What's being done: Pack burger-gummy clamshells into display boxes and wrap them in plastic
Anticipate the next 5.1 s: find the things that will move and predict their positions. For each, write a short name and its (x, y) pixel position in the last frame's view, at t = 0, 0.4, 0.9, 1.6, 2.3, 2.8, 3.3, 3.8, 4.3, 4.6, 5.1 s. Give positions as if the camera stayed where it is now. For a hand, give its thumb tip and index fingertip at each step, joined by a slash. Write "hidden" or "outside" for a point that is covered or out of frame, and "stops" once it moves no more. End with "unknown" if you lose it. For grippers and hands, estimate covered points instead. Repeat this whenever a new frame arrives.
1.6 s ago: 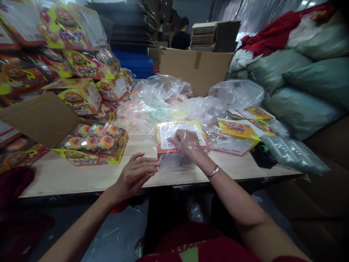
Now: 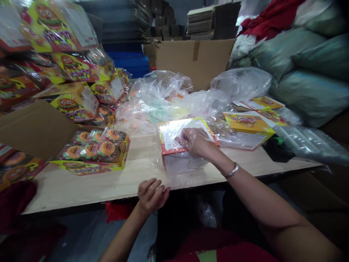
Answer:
yellow burger-gummy display box: (185, 144) (189, 142) (187, 143) (184, 141) (186, 142) (184, 138) (189, 141) (192, 138) (192, 138) (190, 140) (185, 146)
clear plastic bag: (184, 145) (188, 140) (186, 142) (184, 140) (186, 142) (185, 138) (193, 140) (188, 138) (190, 138) (190, 138) (183, 144)
left hand: (170, 184)/(169, 181) (179, 151)/(178, 138) (169, 162)/(176, 161) (171, 156)/(176, 154) (171, 158)/(176, 157) (195, 152)/(198, 146) (213, 140)/(206, 130) (218, 143)/(211, 130) (217, 143)/(212, 130) (215, 144)/(210, 132) (151, 155)/(154, 156)
right hand: (179, 138)/(183, 142) (177, 135)/(182, 139) (179, 134)/(183, 139) (205, 136)/(202, 134) (209, 149)/(210, 158) (204, 145)/(204, 152) (234, 131)/(232, 134) (211, 145)/(212, 153) (219, 153)/(213, 149) (220, 136)/(211, 130) (207, 138)/(201, 136)

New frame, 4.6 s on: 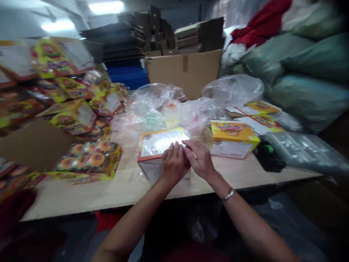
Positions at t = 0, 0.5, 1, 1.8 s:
clear plastic bag: (164, 153) (158, 158) (158, 159) (160, 154)
left hand: (189, 157)/(184, 145) (126, 169)/(133, 170) (139, 167)/(135, 166) (146, 167)/(143, 166)
right hand: (190, 151)/(183, 145) (180, 152)/(176, 150) (179, 154)/(175, 151) (177, 156)/(177, 149)

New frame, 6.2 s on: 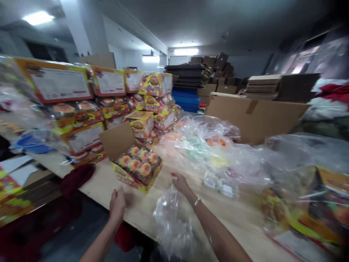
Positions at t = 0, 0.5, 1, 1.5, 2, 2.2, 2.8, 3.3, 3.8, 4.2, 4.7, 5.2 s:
yellow burger-gummy display box: (135, 164) (142, 173) (155, 186) (176, 205) (178, 204) (180, 205) (194, 218) stops
clear plastic bag: (174, 222) (169, 232) outside outside outside outside outside outside outside outside outside outside
right hand: (174, 181)/(170, 176) (173, 196)/(166, 183) (217, 243)/(209, 238) (218, 207)/(213, 190) (206, 203)/(196, 190) (217, 215)/(208, 200) outside (302, 249)/(288, 248) (265, 253)/(257, 244) (264, 251)/(259, 248) outside/(223, 252) outside

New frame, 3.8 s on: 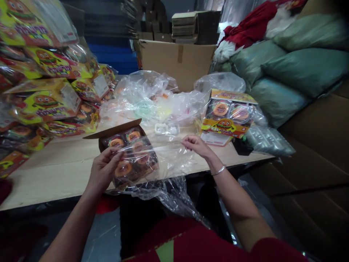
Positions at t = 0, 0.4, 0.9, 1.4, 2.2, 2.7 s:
clear plastic bag: (161, 175) (158, 175) (162, 189) (173, 187) (167, 174) (165, 178)
left hand: (124, 154)/(121, 154) (112, 172)/(109, 175) (155, 162)/(151, 165) (156, 181)/(156, 160) (148, 156)/(141, 160) (152, 172)/(148, 174)
right hand: (181, 148)/(180, 147) (181, 148)/(183, 149) (162, 174)/(157, 160) (168, 156)/(166, 156) (198, 146)/(197, 146) (186, 140)/(179, 146)

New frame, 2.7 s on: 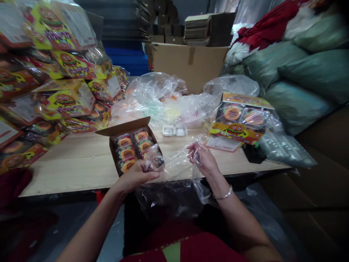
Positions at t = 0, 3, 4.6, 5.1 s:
yellow burger-gummy display box: (135, 150) (148, 168) (150, 170) (151, 172)
clear plastic bag: (172, 180) (154, 188) (152, 182) (154, 184)
left hand: (160, 174)/(155, 174) (119, 171)/(120, 175) (132, 140)/(124, 146) (133, 142)/(126, 148)
right hand: (195, 143)/(188, 149) (169, 157)/(168, 158) unknown

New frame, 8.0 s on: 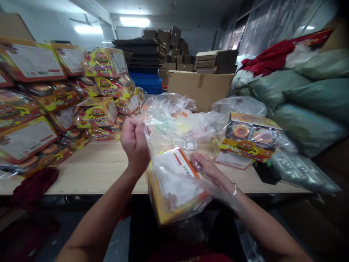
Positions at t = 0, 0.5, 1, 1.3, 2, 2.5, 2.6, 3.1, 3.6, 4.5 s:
yellow burger-gummy display box: (177, 186) (165, 164) (165, 168) (167, 169) (168, 175) (168, 175) (168, 178) (169, 176) (168, 177) (167, 175)
clear plastic bag: (177, 178) (162, 151) (163, 158) (167, 152) (167, 152) (170, 155) (170, 156) (172, 152) (172, 156) (173, 156)
left hand: (144, 126)/(146, 136) (169, 95)/(165, 104) unknown
right hand: (192, 156)/(194, 165) (184, 159)/(186, 168) (179, 150)/(179, 143) (186, 150)/(188, 140) (182, 145)/(182, 143) (190, 148)/(197, 149) (189, 147)/(194, 148) (202, 132)/(200, 134) (202, 131)/(199, 130) (211, 116)/(208, 120)

